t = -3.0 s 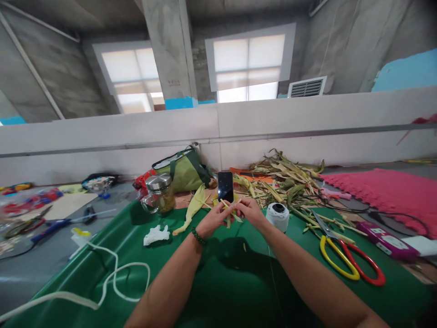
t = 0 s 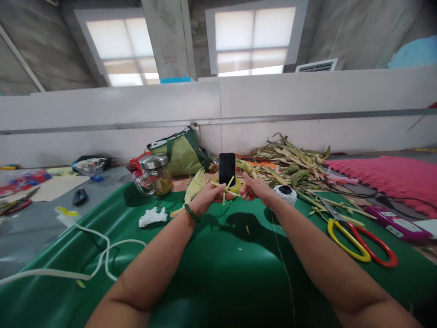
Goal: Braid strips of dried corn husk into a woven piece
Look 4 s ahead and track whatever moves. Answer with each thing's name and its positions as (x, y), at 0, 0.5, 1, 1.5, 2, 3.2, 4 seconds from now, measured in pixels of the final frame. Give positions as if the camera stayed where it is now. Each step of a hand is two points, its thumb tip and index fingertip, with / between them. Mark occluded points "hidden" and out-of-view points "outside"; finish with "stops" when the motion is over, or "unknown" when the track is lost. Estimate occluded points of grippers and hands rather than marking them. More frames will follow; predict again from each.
woven corn husk strips: (226, 190) (226, 191) (223, 185) (221, 183) (225, 186) (229, 182) (225, 189)
left hand: (232, 184)/(232, 193) (233, 192)/(229, 195) (233, 188)/(228, 184) (227, 182)/(225, 179) (230, 184)/(230, 183) (226, 183)/(230, 182) (230, 181)/(227, 195)
right hand: (237, 175)/(241, 195) (228, 198)/(238, 208) (222, 194)/(224, 200) (218, 197)/(222, 206) (219, 195)/(223, 204) (232, 188)/(234, 196) (229, 196)/(234, 206)

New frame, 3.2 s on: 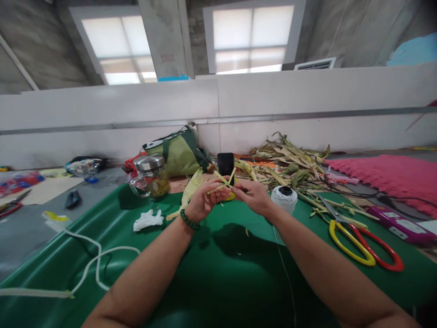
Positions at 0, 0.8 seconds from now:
left hand: (224, 184)/(228, 182) (229, 182)/(226, 196)
right hand: (231, 189)/(233, 197) (228, 197)/(233, 208)

